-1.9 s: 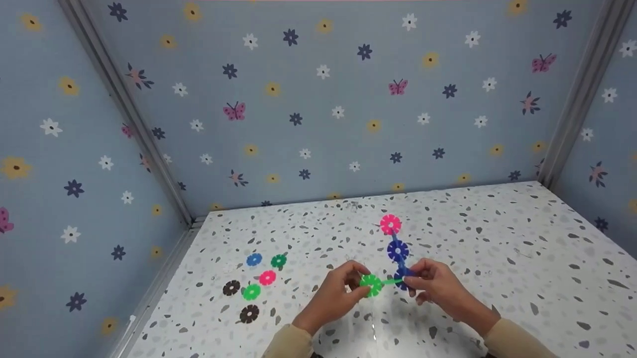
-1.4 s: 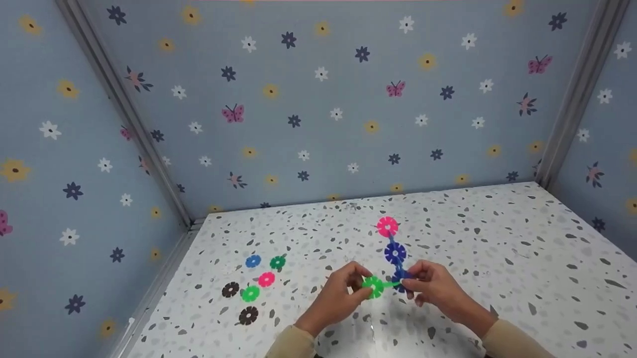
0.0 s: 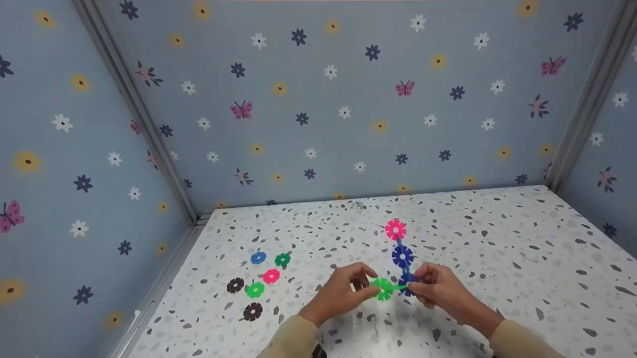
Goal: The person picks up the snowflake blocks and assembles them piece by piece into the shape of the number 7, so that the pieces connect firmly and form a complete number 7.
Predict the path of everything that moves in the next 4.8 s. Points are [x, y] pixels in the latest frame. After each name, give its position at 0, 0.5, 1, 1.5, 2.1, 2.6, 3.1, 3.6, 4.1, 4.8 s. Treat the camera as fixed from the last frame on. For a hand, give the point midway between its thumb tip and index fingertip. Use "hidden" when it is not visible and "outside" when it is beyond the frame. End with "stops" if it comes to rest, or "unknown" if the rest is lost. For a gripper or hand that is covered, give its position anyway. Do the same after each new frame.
dark green snowflake block: [283, 260] [283, 260] [283, 260] [283, 260] [284, 257] [285, 256] [289, 255] [310, 258] [321, 264] [347, 281]
left hand: [370, 274] [317, 256] [282, 251] [277, 252] [276, 254] [278, 252] [284, 250] [303, 255] [314, 262] [341, 278]

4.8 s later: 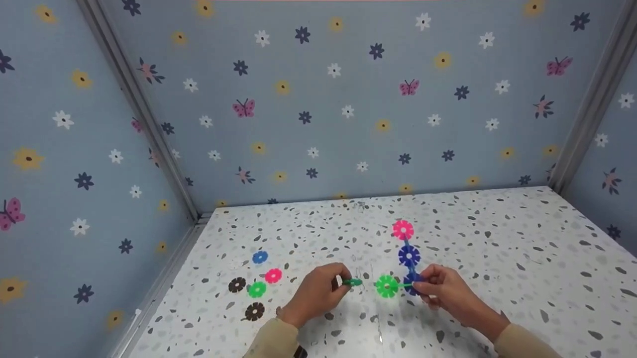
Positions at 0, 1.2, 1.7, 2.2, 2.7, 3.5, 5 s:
chain of pink, blue and green snowflake blocks: [409, 257] [407, 260] [408, 258] [398, 248] [383, 236] [399, 234] [402, 239]
dark green snowflake block: [352, 282] [370, 292] [375, 292] [376, 288] [380, 288] [396, 288] [402, 289]
left hand: [344, 279] [362, 289] [365, 293] [365, 292] [372, 287] [337, 274] [266, 270]
right hand: [408, 277] [408, 280] [410, 280] [404, 265] [383, 269] [399, 269] [405, 272]

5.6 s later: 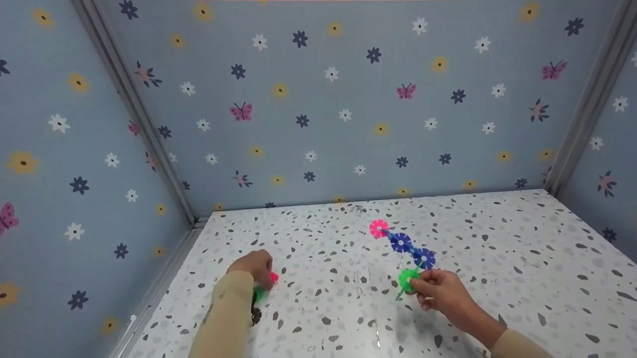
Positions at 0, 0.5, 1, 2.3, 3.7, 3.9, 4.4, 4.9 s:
chain of pink, blue and green snowflake blocks: [400, 243] [407, 237] [406, 234] [410, 234] [395, 233] stops
dark green snowflake block: [400, 293] [402, 288] [398, 284] [391, 282] [384, 282] [384, 283] [388, 282] [390, 283]
pink snowflake block: [273, 278] [287, 269] [310, 273] [374, 292] [373, 291] [371, 293] [376, 293] [380, 293]
left hand: [262, 276] [277, 266] [307, 270] [365, 286] [367, 286] [365, 285] [325, 279] [281, 264]
right hand: [404, 276] [406, 270] [402, 268] [394, 270] [384, 271] [385, 270] [389, 270] [393, 271]

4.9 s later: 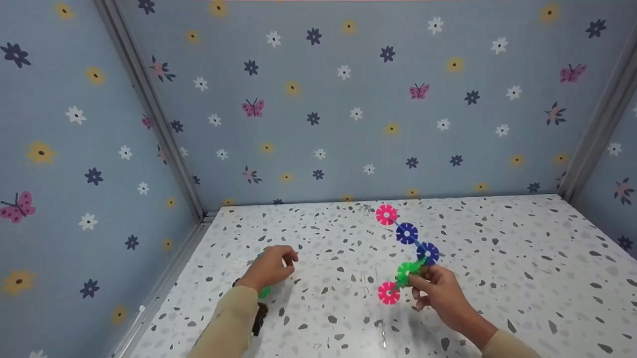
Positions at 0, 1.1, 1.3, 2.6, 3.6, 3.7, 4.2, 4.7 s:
chain of pink, blue and green snowflake blocks: [407, 234] [407, 235] [408, 235] [407, 238] [411, 230] [412, 229] [421, 220] [430, 220]
dark green snowflake block: [398, 283] [410, 283] [411, 285] [410, 287] [409, 279] [409, 278] [411, 265] [407, 261]
pink snowflake block: [389, 293] [403, 295] [404, 297] [403, 299] [400, 289] [401, 288] [402, 273] [396, 267]
light blue snowflake block: [267, 256] [267, 256] [267, 256] [271, 255] [315, 258] [321, 261] [349, 269] [372, 271]
left hand: [288, 260] [266, 250] [265, 255] [265, 252] [309, 257] [315, 259] [341, 271] [365, 274]
right hand: [402, 272] [409, 270] [410, 270] [410, 272] [411, 264] [412, 263] [415, 252] [412, 251]

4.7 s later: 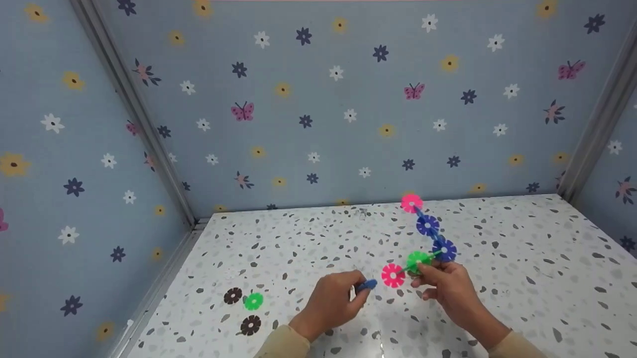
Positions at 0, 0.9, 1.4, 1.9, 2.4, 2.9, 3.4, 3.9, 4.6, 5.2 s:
chain of pink, blue and green snowflake blocks: [428, 226] [421, 229] [423, 230] [426, 231] [432, 233] stops
dark green snowflake block: [405, 270] [403, 275] [404, 277] [408, 278] [415, 280] stops
pink snowflake block: [393, 275] [388, 283] [392, 285] [396, 286] [404, 289] stops
light blue snowflake block: [367, 284] [377, 290] [380, 293] [383, 294] [389, 299] stops
left hand: [361, 285] [368, 289] [372, 292] [363, 290] [299, 266] [236, 260] [228, 268] [226, 270] [227, 269] [246, 265]
right hand: [410, 259] [405, 264] [408, 267] [413, 267] [420, 269] stops

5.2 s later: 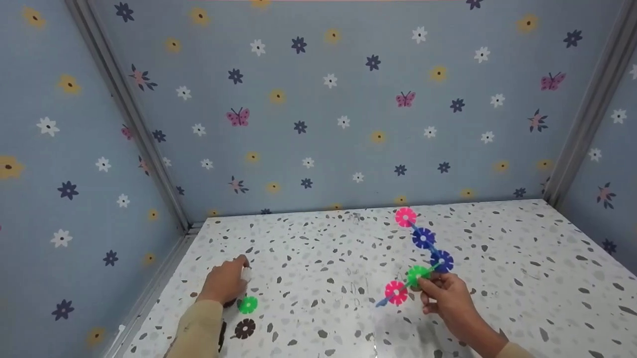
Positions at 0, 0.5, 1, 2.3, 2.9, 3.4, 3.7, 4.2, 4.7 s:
chain of pink, blue and green snowflake blocks: [423, 239] [423, 239] [420, 240] [425, 233] [426, 234] [421, 232] [418, 228] [413, 224] [424, 223]
dark green snowflake block: [408, 284] [406, 285] [403, 286] [400, 279] [398, 280] [396, 279] [397, 277] [399, 276] [410, 274]
pink snowflake block: [396, 292] [394, 292] [391, 292] [387, 286] [385, 286] [383, 286] [384, 285] [388, 286] [399, 282]
light blue snowflake block: [382, 301] [381, 301] [376, 300] [375, 293] [373, 294] [370, 295] [373, 296] [377, 298] [388, 293]
white snowflake block: [244, 272] [264, 274] [279, 276] [346, 296] [356, 296] [357, 297] [360, 299] [366, 304] [376, 298]
left hand: [240, 270] [263, 271] [279, 271] [339, 292] [349, 296] [351, 298] [354, 299] [360, 301] [325, 298]
right hand: [412, 274] [411, 273] [408, 274] [404, 267] [402, 268] [399, 268] [398, 267] [381, 281] [392, 278]

